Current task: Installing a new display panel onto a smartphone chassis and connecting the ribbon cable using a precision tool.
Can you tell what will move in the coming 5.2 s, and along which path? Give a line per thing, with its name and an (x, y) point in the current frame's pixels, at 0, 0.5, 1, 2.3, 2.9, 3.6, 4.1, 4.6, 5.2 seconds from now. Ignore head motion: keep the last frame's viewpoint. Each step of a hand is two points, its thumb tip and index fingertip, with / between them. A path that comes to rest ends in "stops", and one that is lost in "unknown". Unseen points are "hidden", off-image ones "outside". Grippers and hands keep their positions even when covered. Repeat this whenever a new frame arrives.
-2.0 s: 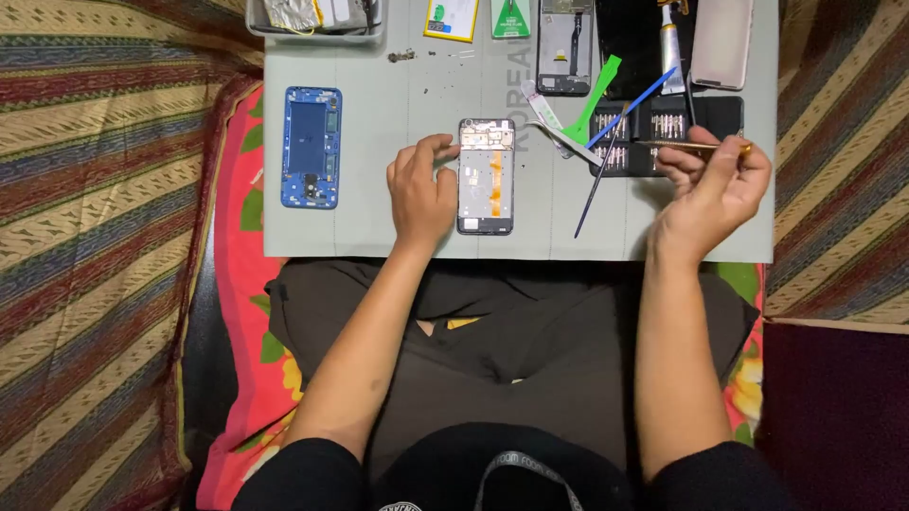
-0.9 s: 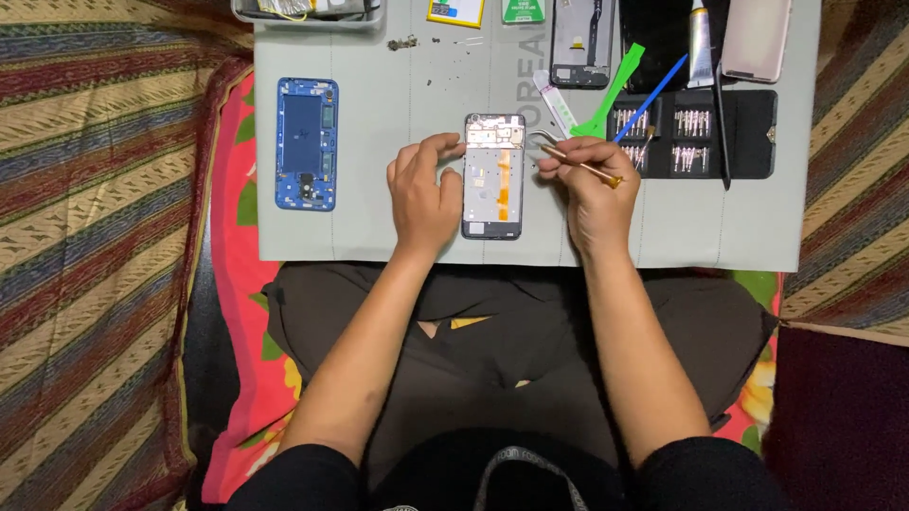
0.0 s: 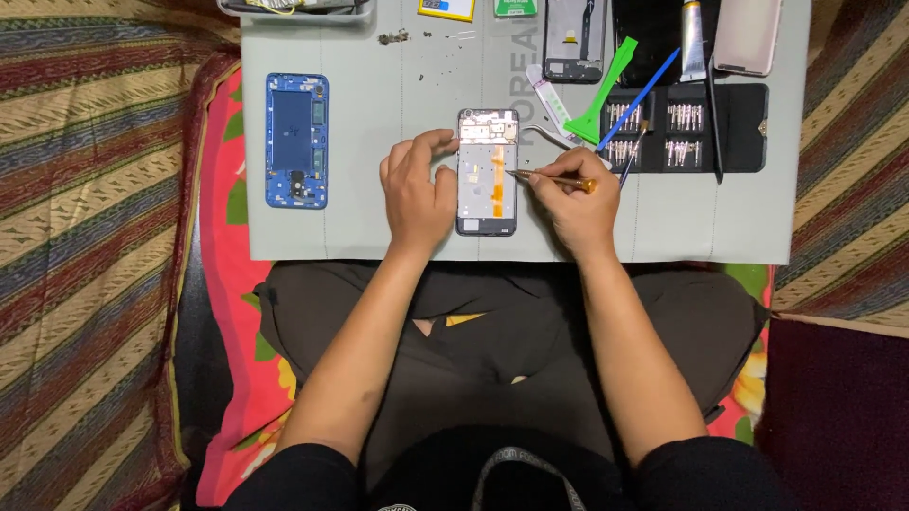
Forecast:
gold precision screwdriver: (554, 179) (565, 168) (562, 161) (557, 154) (557, 154) (557, 162) (554, 161) (561, 158) (576, 149)
left hand: (444, 169)/(454, 137) (443, 170)/(453, 138) (446, 167)/(453, 139) (445, 170)/(453, 141) (446, 169)/(454, 141) (446, 169)/(454, 141) (467, 169)/(469, 149) (507, 151)/(505, 143) (536, 208)/(539, 205)
right hand: (531, 180)/(545, 174) (544, 166)/(559, 165) (551, 149)/(557, 156) (550, 139)/(551, 153) (551, 139)/(551, 154) (539, 155)/(551, 156) (539, 157)/(551, 159) (551, 145)/(558, 155) (586, 129)/(580, 151)

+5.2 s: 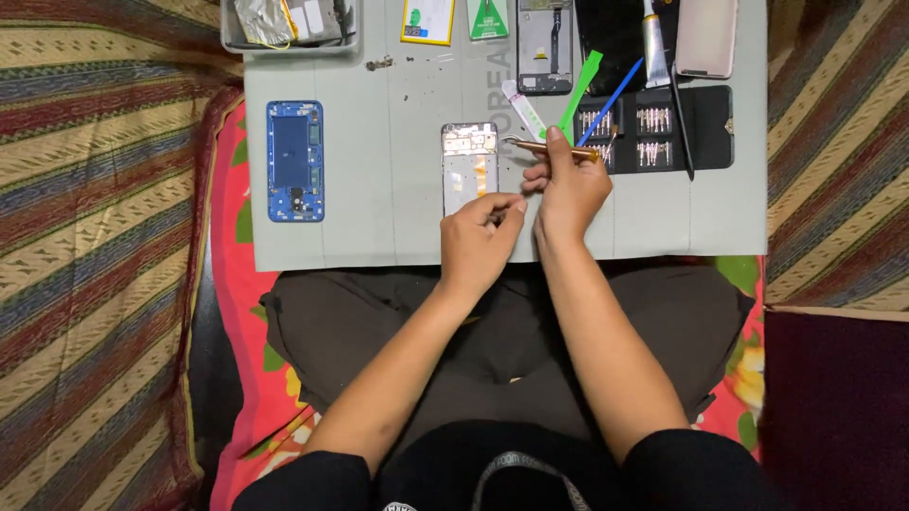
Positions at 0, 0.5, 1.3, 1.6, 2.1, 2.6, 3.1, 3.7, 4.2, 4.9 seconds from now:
gold precision screwdriver: (551, 149) (545, 148) (544, 148) (544, 148) (546, 146) (548, 149) (551, 151) (552, 152) (515, 171) (386, 139)
curved metal tweezers: (517, 139) (517, 139) (517, 139) (517, 139) (517, 139) (517, 139) (517, 139) (517, 139) (517, 139) (534, 149)
left hand: (515, 205)/(518, 203) (437, 159)/(442, 153) (475, 149)/(465, 102) (488, 160)/(487, 153) (495, 153)/(492, 153) (494, 152)/(492, 151) (494, 146)/(494, 152) (482, 149)/(486, 144) (498, 188)/(502, 157) (398, 154)/(394, 129)
right hand: (558, 129)/(555, 151) (543, 126)/(537, 155) (546, 130)/(543, 150) (550, 126)/(537, 155) (550, 124)/(537, 155) (554, 126)/(538, 156) (557, 130)/(542, 159) (561, 131)/(546, 159) (513, 157)/(513, 180) (539, 160)/(547, 146)

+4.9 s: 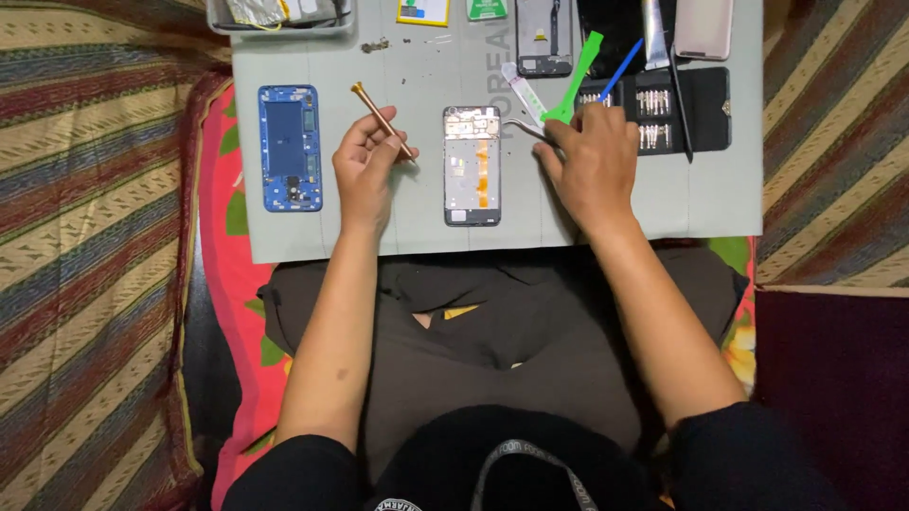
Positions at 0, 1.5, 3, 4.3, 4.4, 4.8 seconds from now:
curved metal tweezers: (537, 132) (521, 151) (515, 143) stops
right hand: (542, 144)/(550, 129) (532, 161)/(524, 151) (534, 139)/(525, 143) (540, 153)/(532, 143) stops

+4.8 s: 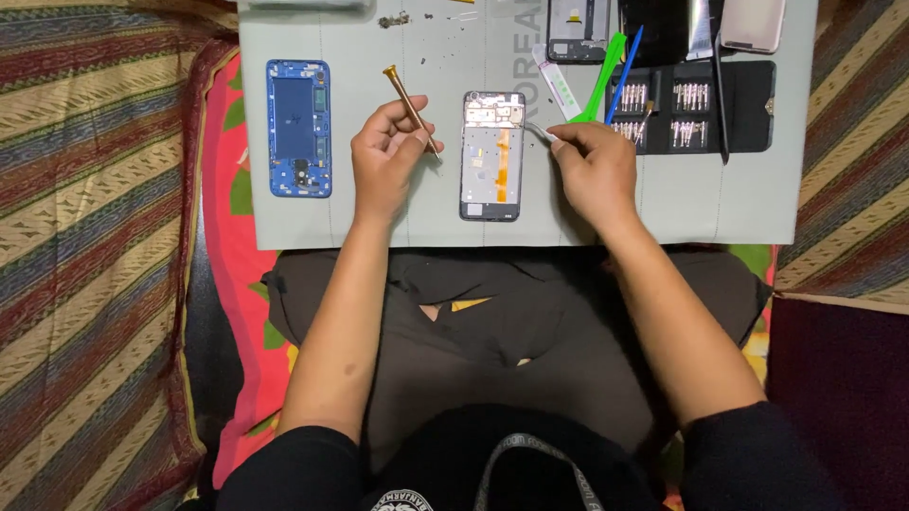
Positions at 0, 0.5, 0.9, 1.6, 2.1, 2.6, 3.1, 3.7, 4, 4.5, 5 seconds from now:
gold precision screwdriver: (413, 111) (414, 111) (415, 112) (416, 110) (416, 110) (415, 112) (416, 111) (416, 111) (415, 111) (416, 112) (433, 148)
curved metal tweezers: (547, 138) (536, 141) (534, 140) (530, 151) (529, 153) (539, 145) (546, 139) (546, 139) (546, 140) (552, 135) hidden
left hand: (424, 134)/(423, 101) (424, 133)/(423, 102) (425, 135)/(426, 105) (424, 134)/(425, 103) (424, 135)/(425, 102) (425, 134)/(426, 104) (425, 135)/(426, 104) (425, 135)/(426, 104) (425, 135)/(426, 104) (425, 136)/(424, 102) (425, 135)/(427, 134)
right hand: (559, 147)/(549, 135) (550, 144)/(536, 139) (548, 138)/(535, 138) (542, 149)/(530, 150) (542, 150)/(530, 151) (546, 153)/(536, 146) (560, 151)/(548, 137) (561, 153)/(549, 138) (561, 152)/(550, 136) (565, 147)/(560, 131) (559, 146)/(560, 148)

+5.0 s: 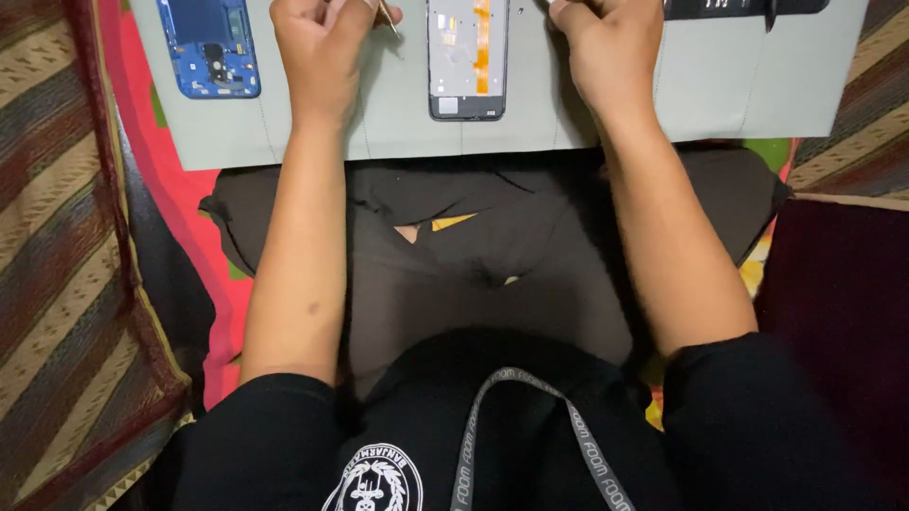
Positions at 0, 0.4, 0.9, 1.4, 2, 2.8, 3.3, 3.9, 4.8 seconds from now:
gold precision screwdriver: (386, 17) (380, 8) (382, 2) outside outside outside stops
right hand: (563, 7)/(564, 11) outside/(558, 12) outside/(546, 9) outside (539, 14)/outside (534, 6)/outside (537, 7)/outside (540, 10)/outside (537, 23)/outside

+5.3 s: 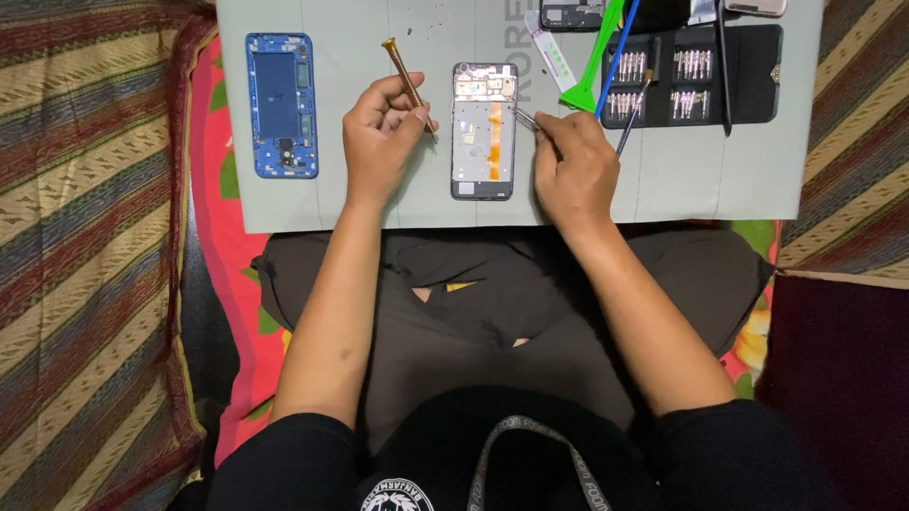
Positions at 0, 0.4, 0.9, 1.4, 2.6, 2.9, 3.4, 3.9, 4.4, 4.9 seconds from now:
curved metal tweezers: (533, 122) (532, 121) (538, 118) (534, 117) (552, 103) (548, 108) (548, 108) (548, 108) (548, 108) hidden
right hand: (545, 135)/(539, 118) (545, 135)/(541, 118) (550, 128)/(545, 113) (549, 126)/(546, 113) (563, 116)/(566, 101) (527, 173)/(517, 157) (505, 202)/(503, 183) (499, 162)/(503, 152) (497, 146)/(505, 143) (493, 152)/(501, 150)

